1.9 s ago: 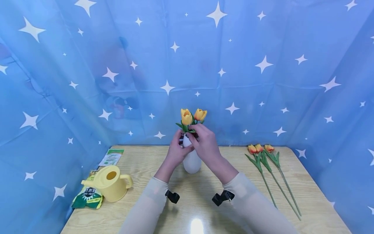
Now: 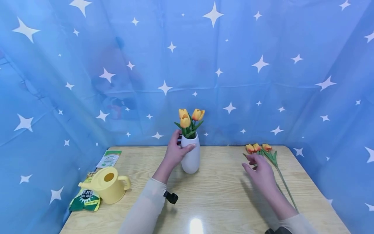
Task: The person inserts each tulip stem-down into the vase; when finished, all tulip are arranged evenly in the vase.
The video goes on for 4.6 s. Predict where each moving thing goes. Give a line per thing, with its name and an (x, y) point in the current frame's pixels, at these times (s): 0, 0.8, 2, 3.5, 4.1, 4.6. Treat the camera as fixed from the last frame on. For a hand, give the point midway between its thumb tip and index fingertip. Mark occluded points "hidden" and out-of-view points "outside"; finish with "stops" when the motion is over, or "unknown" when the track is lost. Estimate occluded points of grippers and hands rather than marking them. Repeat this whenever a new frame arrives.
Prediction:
yellow-orange tulip: (251, 152) (258, 166) (252, 168) (256, 152) (258, 143) (261, 133)
right hand: (250, 160) (263, 168) (260, 174) (248, 154) (253, 139) (254, 128)

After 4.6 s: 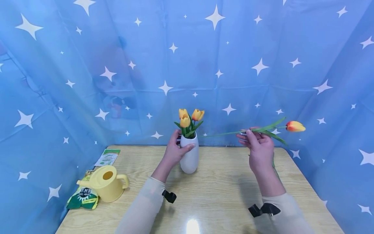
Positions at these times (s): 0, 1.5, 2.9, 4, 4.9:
yellow-orange tulip: (261, 130) (239, 112) (201, 119) (192, 124) (194, 124)
right hand: (253, 129) (230, 117) (196, 131) (194, 133) (194, 134)

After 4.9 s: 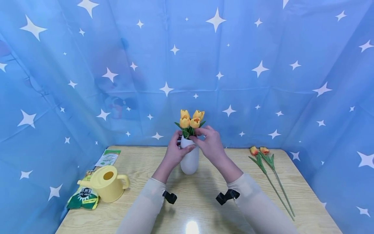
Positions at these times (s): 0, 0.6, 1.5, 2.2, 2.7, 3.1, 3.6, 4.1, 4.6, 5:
yellow-orange tulip: (262, 168) (262, 168) (262, 168) (261, 167) (262, 168) (262, 169) (259, 172) (258, 164) (263, 162) (273, 158)
right hand: (195, 135) (204, 137) (254, 160) (267, 170) (269, 172) (268, 173) (266, 174) (263, 168) (260, 159) (259, 152)

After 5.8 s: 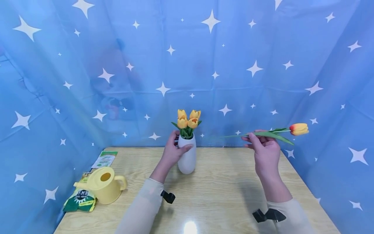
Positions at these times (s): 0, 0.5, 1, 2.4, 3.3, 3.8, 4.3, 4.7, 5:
yellow-orange tulip: (265, 133) (255, 119) (244, 110) (208, 106) (201, 116) (199, 115) stops
right hand: (256, 132) (244, 120) (235, 112) (204, 112) (199, 127) (203, 122) (200, 125) stops

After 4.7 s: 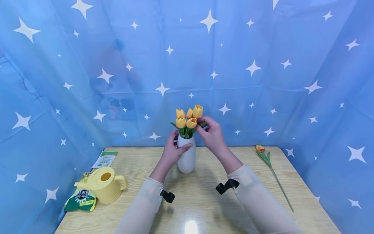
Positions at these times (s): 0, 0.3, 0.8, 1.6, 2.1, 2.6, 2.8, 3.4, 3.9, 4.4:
right hand: (199, 124) (198, 127) (196, 129) (209, 138) (233, 153) (261, 159) (267, 162) (277, 169) (281, 170) (280, 171)

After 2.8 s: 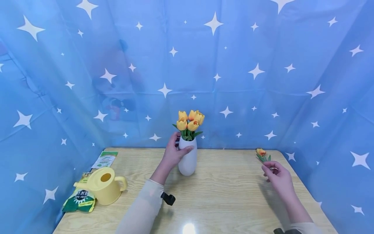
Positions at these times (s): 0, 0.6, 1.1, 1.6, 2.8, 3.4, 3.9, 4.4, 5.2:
yellow-orange tulip: (265, 160) (273, 168) (277, 169) (274, 170) (262, 166) (262, 162) (262, 158) (262, 153) (262, 145)
right hand: (268, 165) (278, 173) (282, 174) (282, 175) (267, 170) (260, 165) (258, 158) (255, 154) (255, 146)

